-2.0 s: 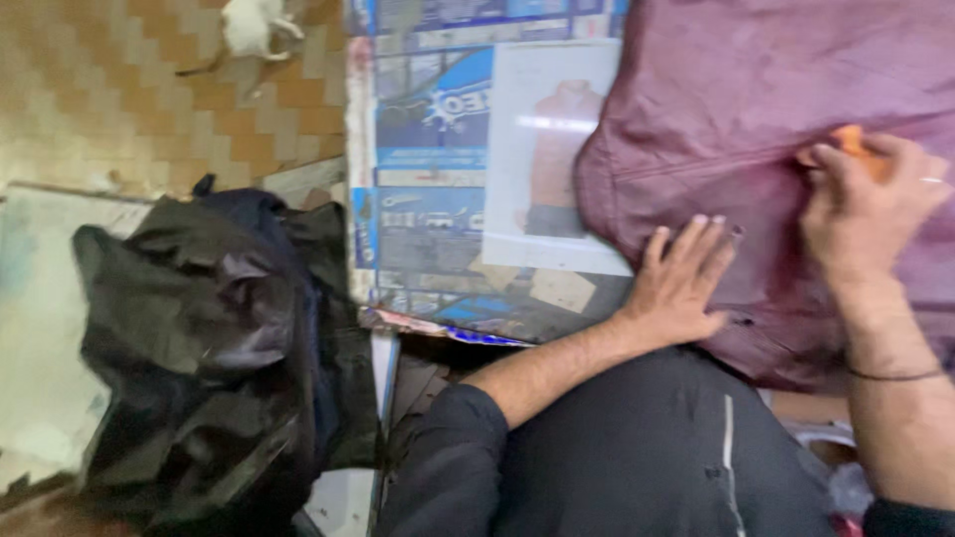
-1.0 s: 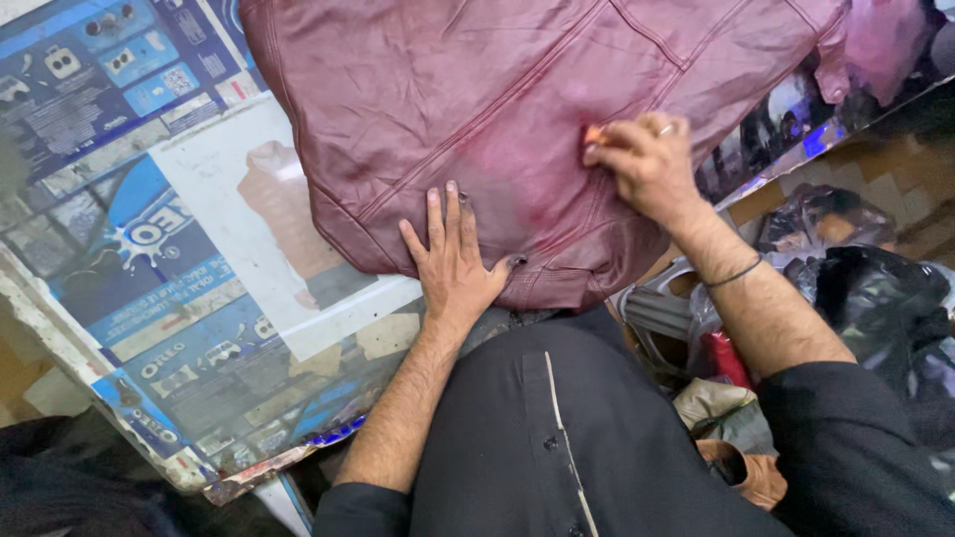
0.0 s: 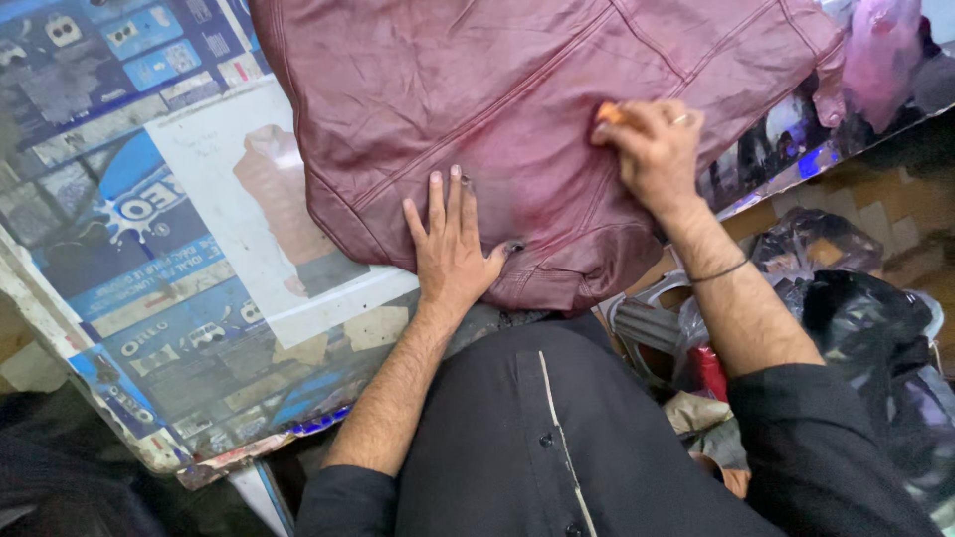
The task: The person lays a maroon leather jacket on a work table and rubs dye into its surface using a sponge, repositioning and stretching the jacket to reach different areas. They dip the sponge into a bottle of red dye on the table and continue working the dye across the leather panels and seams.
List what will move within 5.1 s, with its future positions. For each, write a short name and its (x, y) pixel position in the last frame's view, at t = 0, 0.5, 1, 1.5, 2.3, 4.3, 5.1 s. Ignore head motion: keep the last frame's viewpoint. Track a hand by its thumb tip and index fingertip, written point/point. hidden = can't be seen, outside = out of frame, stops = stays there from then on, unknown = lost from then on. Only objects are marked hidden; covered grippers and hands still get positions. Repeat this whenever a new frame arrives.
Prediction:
orange dye-stained sponge: (606, 116) (589, 96) (543, 104) (536, 88) (690, 13) hidden (876, 39)
right hand: (604, 142)/(595, 138) (591, 127)/(583, 109) (548, 131)/(533, 123) (532, 102)/(530, 81) (692, 38)/(682, 22) outside (942, 9)/outside

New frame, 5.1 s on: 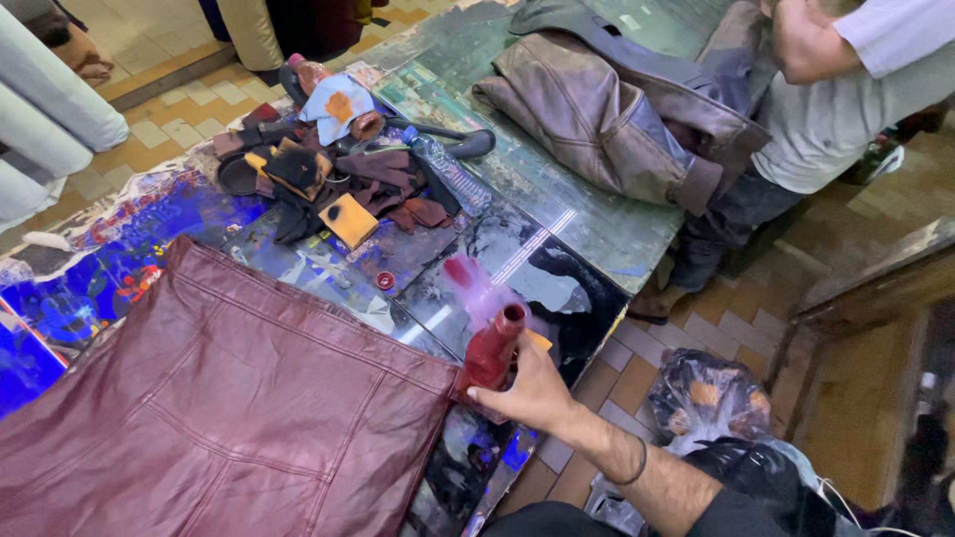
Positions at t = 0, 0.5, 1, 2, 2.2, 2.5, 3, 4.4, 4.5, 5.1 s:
orange dye-stained sponge: (537, 342) (537, 342) (537, 342) (537, 342) (537, 342) (537, 342) (537, 342) (532, 324) stops
red dye bottle: (491, 355) (484, 460) outside outside (462, 490) (484, 436) (447, 362) (392, 256) stops
right hand: (471, 396)/(490, 329) (473, 508)/(481, 425) outside/(460, 519) outside/(459, 502) outside/(456, 464) (503, 473)/(470, 401) (540, 357)/(537, 317) (535, 330)/(525, 308) stops

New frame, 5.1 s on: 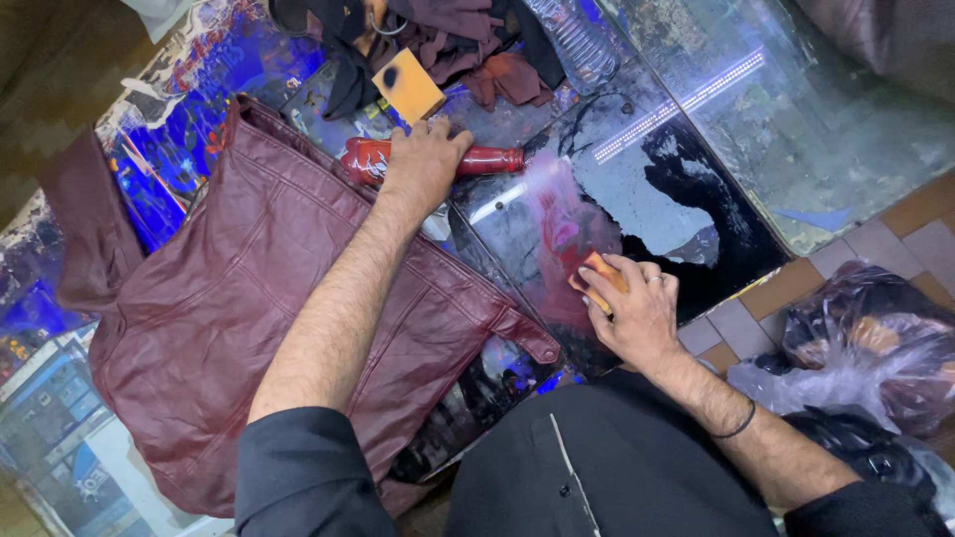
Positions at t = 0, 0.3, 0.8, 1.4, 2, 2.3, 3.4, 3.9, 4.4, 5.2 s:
orange dye-stained sponge: (600, 277) (596, 278) (590, 280) (586, 278) (584, 277) (599, 233) (675, 230) (643, 232) (613, 168) (651, 233)
red dye bottle: (428, 160) (428, 160) (420, 160) (418, 159) (419, 158) (418, 158) (497, 22) (529, 9) (543, 15) (543, 15)
left hand: (448, 160)/(464, 137) (448, 160)/(465, 139) (445, 159)/(461, 140) (448, 155)/(459, 142) (447, 157)/(460, 141) (446, 169)/(463, 133) (495, 18)/outside (515, 9)/outside (484, 147)/(444, 106) (445, 409)/(417, 403)
right hand: (591, 306)/(585, 272) (590, 305)/(583, 273) (589, 308)/(581, 275) (586, 306)/(577, 275) (586, 306)/(577, 276) (606, 245)/(614, 214) (688, 218)/(670, 197) (642, 234)/(636, 203) (590, 194)/(583, 170) (632, 272)/(618, 254)

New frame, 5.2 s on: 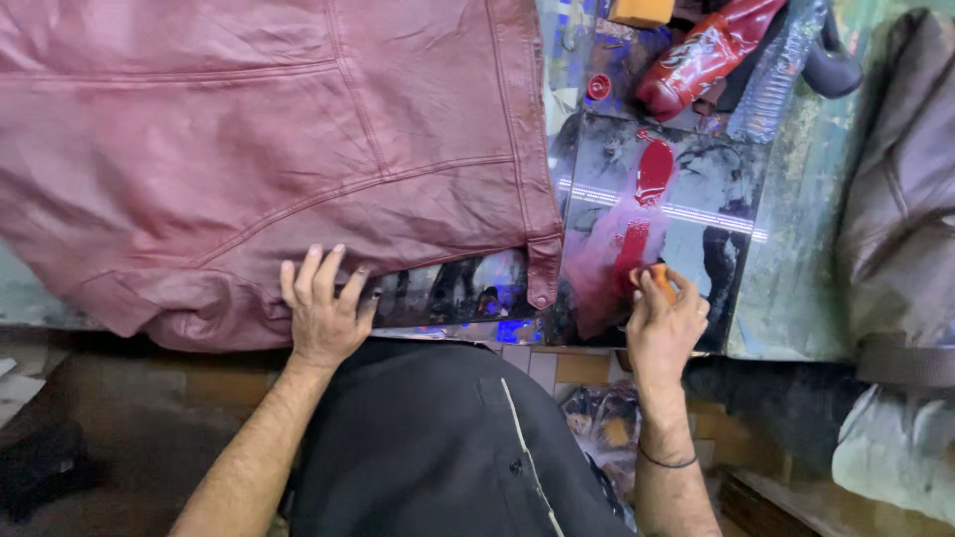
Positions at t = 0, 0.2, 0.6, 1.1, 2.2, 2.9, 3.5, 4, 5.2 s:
orange dye-stained sponge: (657, 280) (626, 284) (612, 285) (334, 195) outside (18, 137) outside outside outside
maroon leather jacket: (291, 134) (291, 134) (291, 134) (233, 75) (209, 80) (206, 80) (196, 90) (219, 98) (215, 103)
left hand: (376, 291)/(364, 264) (375, 291)/(364, 265) (349, 313)/(344, 290) outside outside outside outside outside outside
right hand: (643, 299)/(647, 278) (626, 303)/(616, 294) (609, 294)/(611, 280) (361, 211)/(344, 185) outside (39, 172)/outside outside outside outside

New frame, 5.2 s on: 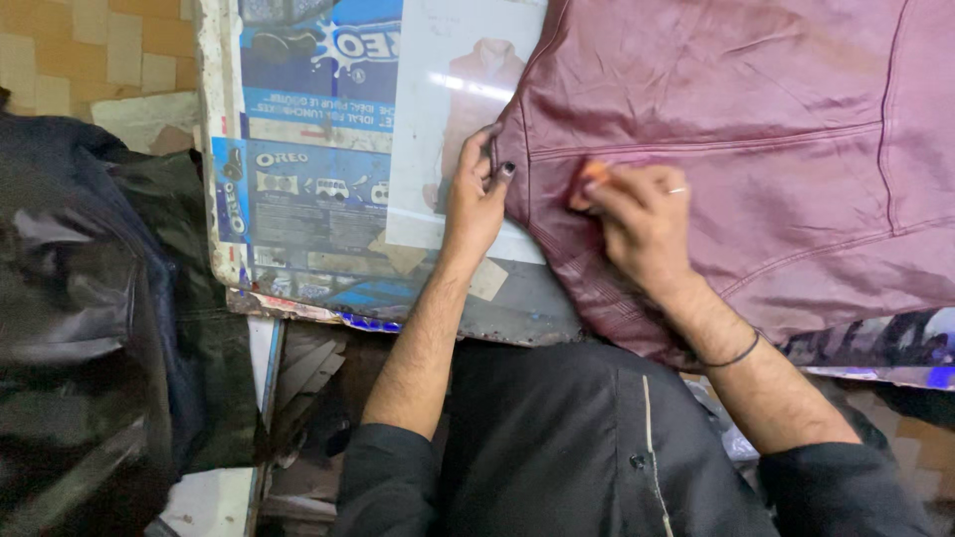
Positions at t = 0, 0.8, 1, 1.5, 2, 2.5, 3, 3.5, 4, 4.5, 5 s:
orange dye-stained sponge: (589, 180) (531, 177) (534, 160) (547, 198) (588, 155) (580, 152) (603, 215) (559, 210) (574, 226) (602, 229) (558, 217)
maroon leather jacket: (739, 164) (720, 167) (718, 167) (722, 162) (750, 139) (766, 129) (779, 130) (767, 115) (773, 113) (773, 122) (778, 131)
left hand: (509, 172)/(494, 129) (503, 166)/(474, 120) (501, 168)/(473, 120) (501, 164)/(469, 118) (510, 174)/(472, 136) (507, 181)/(472, 161) (553, 221)/(516, 202) (552, 228)/(494, 203) (547, 227)/(484, 203) (549, 230)/(483, 205) (555, 233)/(476, 207)
right hand: (617, 197)/(605, 183) (560, 184)/(540, 174) (560, 194)/(534, 182) (569, 225)/(538, 210) (596, 195)/(570, 185) (605, 171)/(582, 163) (633, 216)/(613, 214) (591, 200)/(566, 204) (604, 224)/(578, 231) (631, 232)/(607, 237) (596, 220)/(565, 225)

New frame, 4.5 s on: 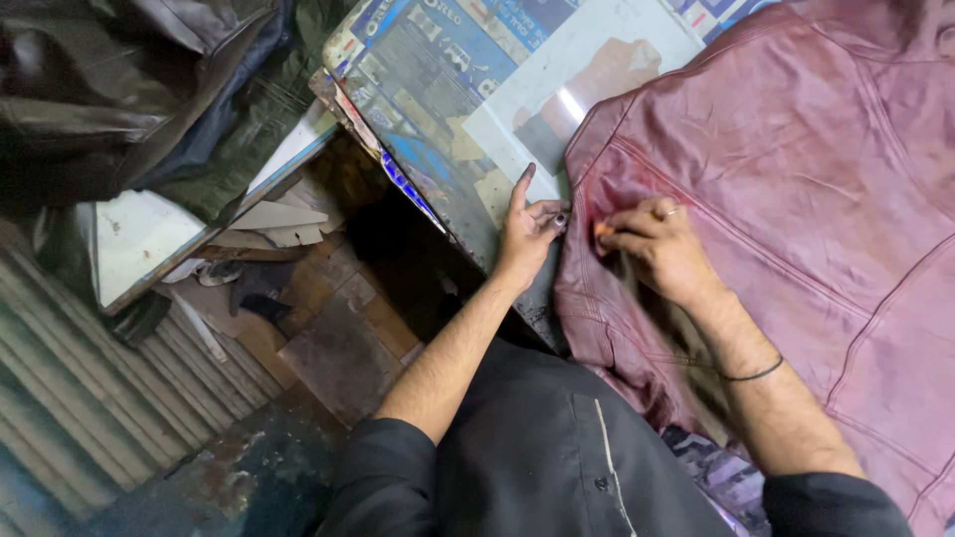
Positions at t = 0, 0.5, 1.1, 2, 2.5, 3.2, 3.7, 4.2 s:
orange dye-stained sponge: (603, 233) (578, 201) (587, 241) (584, 269) (578, 223) (581, 282) (599, 294) (574, 306)
maroon leather jacket: (776, 254) (775, 257) (783, 268) (775, 269) (770, 269) (771, 273) (758, 280) (751, 291)
left hand: (561, 222)/(530, 166) (565, 224)/(524, 161) (561, 265)/(525, 210) (555, 270)/(523, 208) (550, 271)/(526, 210) (552, 297)/(532, 232) (550, 304)/(543, 254) (553, 323)/(564, 285)
right hand: (621, 253)/(601, 239) (603, 227)/(579, 209) (607, 260)/(587, 242) (602, 292)/(581, 276) (585, 250)/(574, 234) (604, 309)/(589, 285) (620, 323)/(605, 302) (600, 335)/(581, 306)

